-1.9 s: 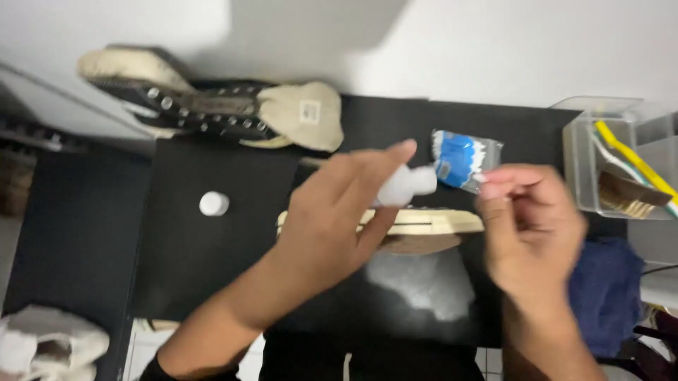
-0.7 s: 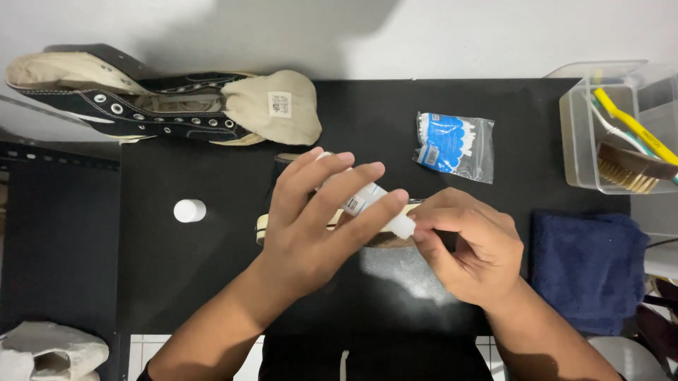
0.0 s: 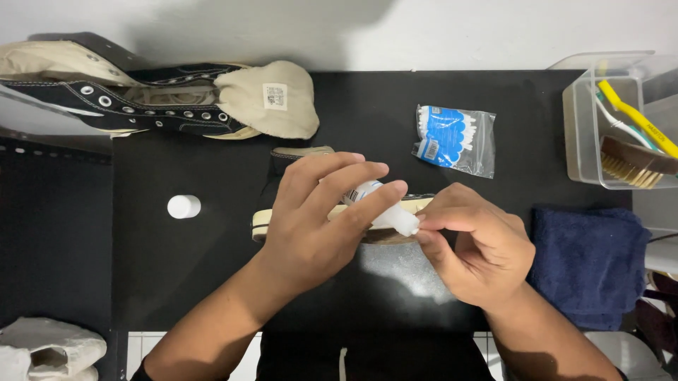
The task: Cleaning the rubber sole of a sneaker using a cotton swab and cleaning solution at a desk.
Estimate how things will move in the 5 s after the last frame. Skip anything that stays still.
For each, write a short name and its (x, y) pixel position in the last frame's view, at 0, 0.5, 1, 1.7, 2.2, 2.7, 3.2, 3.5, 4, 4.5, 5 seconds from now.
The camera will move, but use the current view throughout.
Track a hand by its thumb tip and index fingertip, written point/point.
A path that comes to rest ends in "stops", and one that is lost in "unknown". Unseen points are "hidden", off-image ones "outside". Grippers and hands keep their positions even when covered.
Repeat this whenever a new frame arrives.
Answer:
small white plastic bottle: (367, 196) (218, 165) (224, 174) stops
white cotton swab: (422, 226) (530, 190) (533, 182) (519, 192) (480, 210) (462, 202) (466, 197) (465, 197) (465, 199) (467, 200) (464, 205)
black high-top sneaker with brown sole: (341, 214) (341, 214) (341, 214) (354, 237) (354, 224) (349, 225) stops
left hand: (373, 190)/(398, 186) (237, 171)/(225, 150) (234, 196)/(172, 149) (379, 237)/(374, 189) (400, 259)/(405, 176) stops
right hand: (417, 231)/(421, 224) (529, 186)/(533, 193) (530, 182)/(529, 185) (516, 191)/(513, 192) (467, 208)/(464, 213) (447, 198)/(447, 205) (453, 192)/(449, 201) (452, 191)/(451, 198) (454, 195)/(450, 202) (455, 196)/(454, 197) (451, 201)/(450, 207)

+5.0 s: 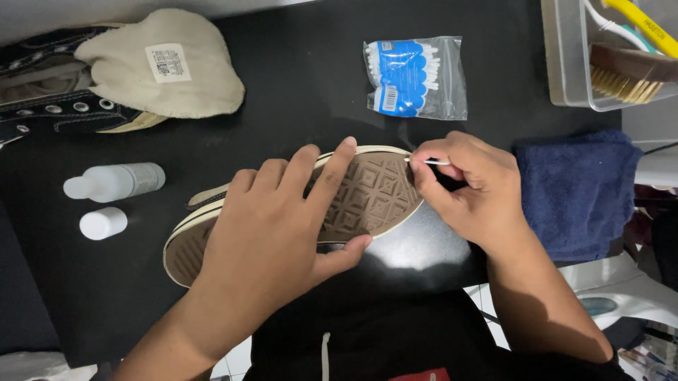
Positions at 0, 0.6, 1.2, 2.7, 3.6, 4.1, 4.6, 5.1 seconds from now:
white cotton swab: (431, 162) (433, 163) (436, 160) (438, 160) (436, 160) (445, 159) (440, 163) (445, 160)
right hand: (415, 160)/(414, 167) (418, 160)/(417, 172) (423, 155)/(420, 164) (424, 157)/(419, 160) (424, 155)/(418, 163) (427, 156)/(425, 156) (420, 161)/(420, 163) (424, 155)/(423, 163)

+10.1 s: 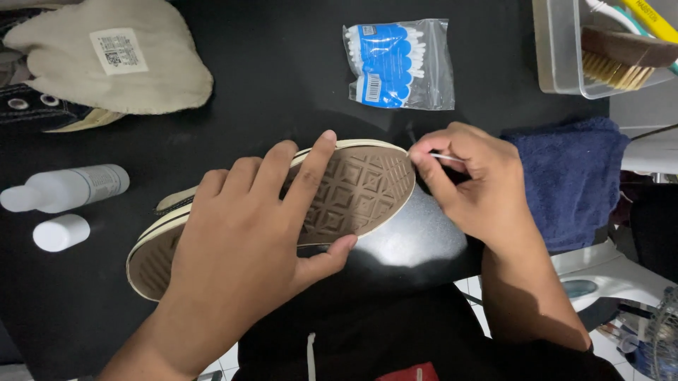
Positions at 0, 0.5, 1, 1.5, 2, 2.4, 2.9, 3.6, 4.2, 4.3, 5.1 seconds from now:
white cotton swab: (436, 156) (431, 158) (432, 161) (441, 158) (433, 164) (444, 163) (438, 160) (440, 159) (437, 164) (438, 161) (439, 169)
right hand: (416, 151)/(414, 158) (408, 153)/(410, 157) (411, 158)/(408, 163) (417, 153)/(416, 161) (413, 160)/(412, 168) (426, 155)/(424, 156) (421, 156)/(420, 160) (420, 154)/(420, 155) (420, 160)/(417, 163) (422, 157)/(419, 158) (421, 165)/(419, 169)

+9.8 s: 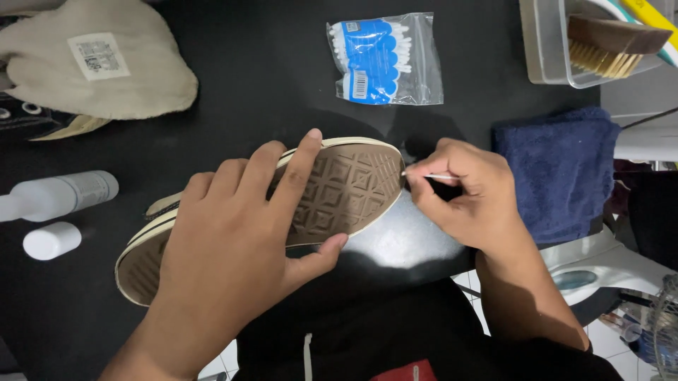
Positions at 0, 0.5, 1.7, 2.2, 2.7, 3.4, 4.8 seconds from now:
white cotton swab: (431, 176) (430, 172) (417, 165) (421, 174) (411, 177) (425, 172) (421, 171)
right hand: (410, 175)/(412, 178) (410, 172)/(408, 173) (422, 162)/(418, 172) (413, 173)/(414, 183) (412, 175)/(412, 182) (413, 175)/(406, 175) (417, 169)/(413, 159)

